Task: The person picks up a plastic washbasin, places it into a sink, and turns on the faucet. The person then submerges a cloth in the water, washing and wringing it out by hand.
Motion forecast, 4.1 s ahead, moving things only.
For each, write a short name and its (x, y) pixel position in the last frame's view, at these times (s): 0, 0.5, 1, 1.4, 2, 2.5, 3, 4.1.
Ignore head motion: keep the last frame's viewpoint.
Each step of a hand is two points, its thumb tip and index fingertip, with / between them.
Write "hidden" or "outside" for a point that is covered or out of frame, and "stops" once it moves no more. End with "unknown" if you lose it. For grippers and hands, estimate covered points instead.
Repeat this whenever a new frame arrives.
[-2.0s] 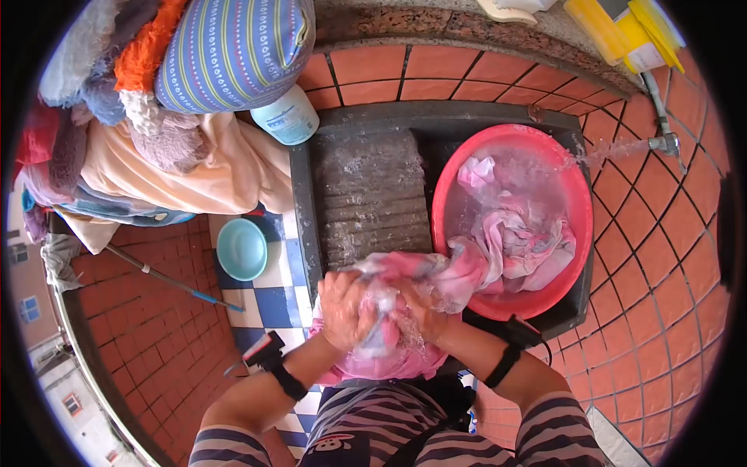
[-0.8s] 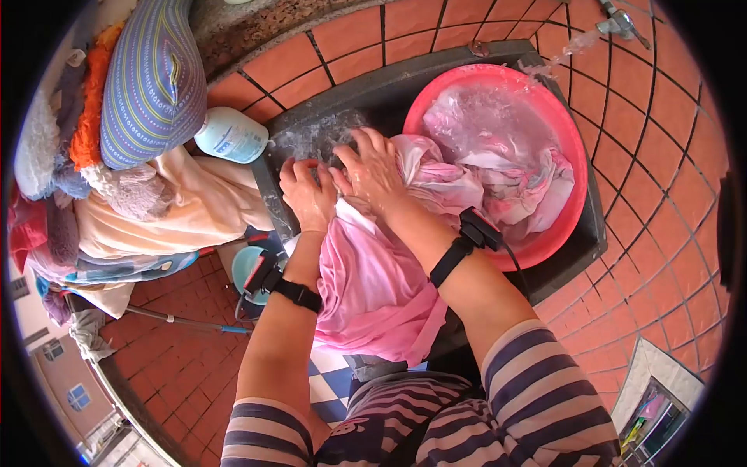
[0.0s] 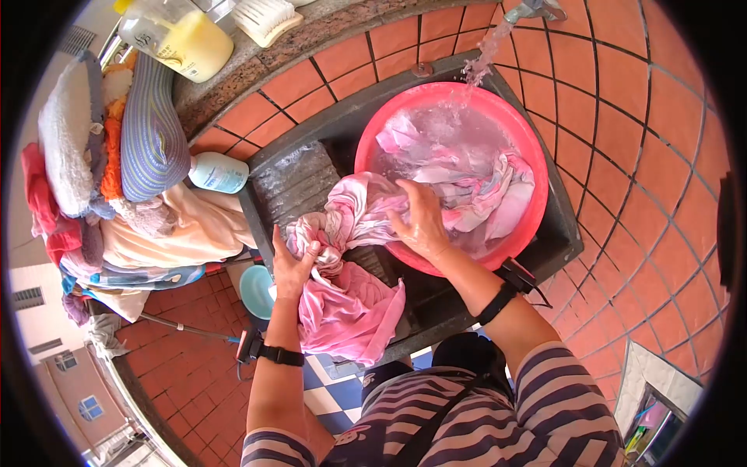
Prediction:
pink and white cloth: (364, 222) (376, 257) (327, 244) (335, 241) (335, 237) (336, 241) (331, 250) (373, 260)
left hand: (316, 241)/(275, 226) (315, 357)/(314, 306) (287, 345)/(249, 314) (280, 202)/(275, 196) (293, 196)/(287, 190) (287, 193)/(285, 192) (290, 205)/(287, 201) (296, 327)/(302, 320)
right hand: (393, 210)/(403, 176) (420, 215)/(406, 188) (346, 220)/(348, 199) (303, 166)/(312, 146) (300, 189)/(317, 178) (301, 181)/(315, 173) (294, 200)/(303, 201) (436, 232)/(429, 181)

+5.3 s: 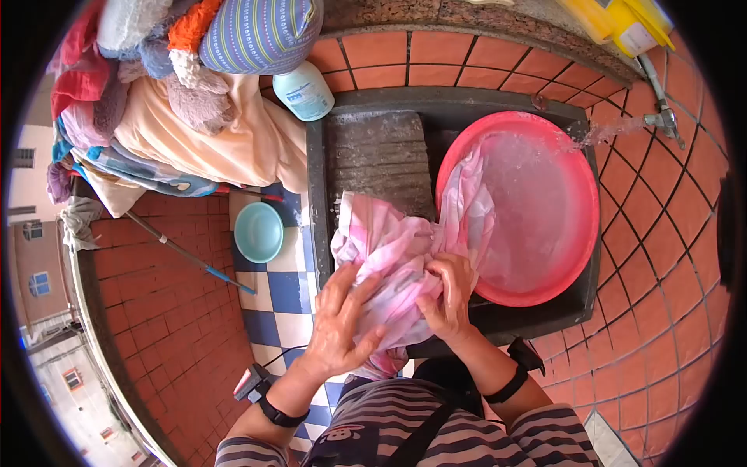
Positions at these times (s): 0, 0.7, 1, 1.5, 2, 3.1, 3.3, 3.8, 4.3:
pink and white cloth: (397, 263) (404, 238) (420, 215) (406, 209) (394, 253) (384, 247) (379, 254) (383, 244) (359, 311)
metal faucet handle: (672, 125) (672, 125) (672, 125) (672, 125) (672, 125) (665, 119) (664, 110) stops
left hand: (383, 315)/(375, 269) (394, 240)/(381, 217) (380, 161)/(373, 159) (373, 158)/(367, 151) (390, 297)/(378, 270) (318, 238)/(295, 220) (374, 341)/(313, 332) (399, 355)/(342, 350) (331, 388)/(328, 378)
right hand: (411, 286)/(427, 258) (400, 244)/(408, 229) (467, 209)/(496, 189) (480, 151)/(469, 154) (389, 328)/(377, 307) (651, 128)/(658, 121) (624, 104)/(650, 102) (525, 223)/(529, 189) (425, 395)/(418, 361)

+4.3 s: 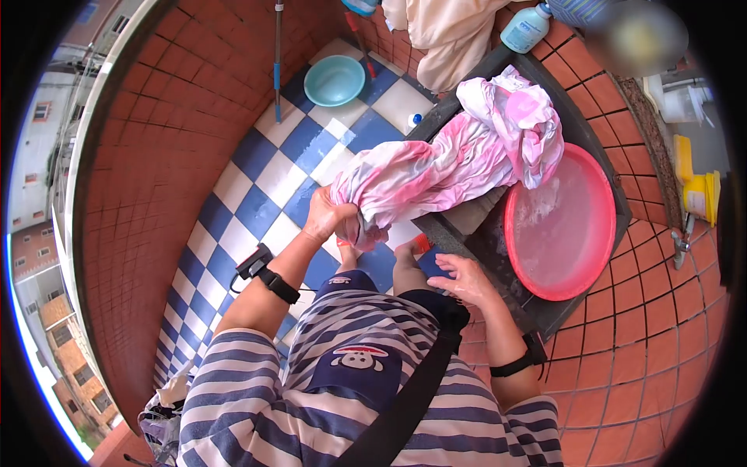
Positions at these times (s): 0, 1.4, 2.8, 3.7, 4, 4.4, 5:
pink and white cloth: (455, 158) (621, 215) (520, 151) (596, 198) (604, 264) (585, 235) (555, 211)
left hand: (355, 205)/(356, 197) (592, 241)/(608, 198) (528, 169)/(540, 130) (562, 130)/(533, 106) (603, 166)/(601, 149) (559, 260)/(594, 215) (530, 229)/(538, 214)
right hand: (429, 279)/(438, 247) (670, 281)/(680, 277) (532, 228)/(537, 213) (640, 273)/(641, 260) (660, 358)/(663, 337) (572, 264)/(586, 258) (548, 223)/(567, 213)

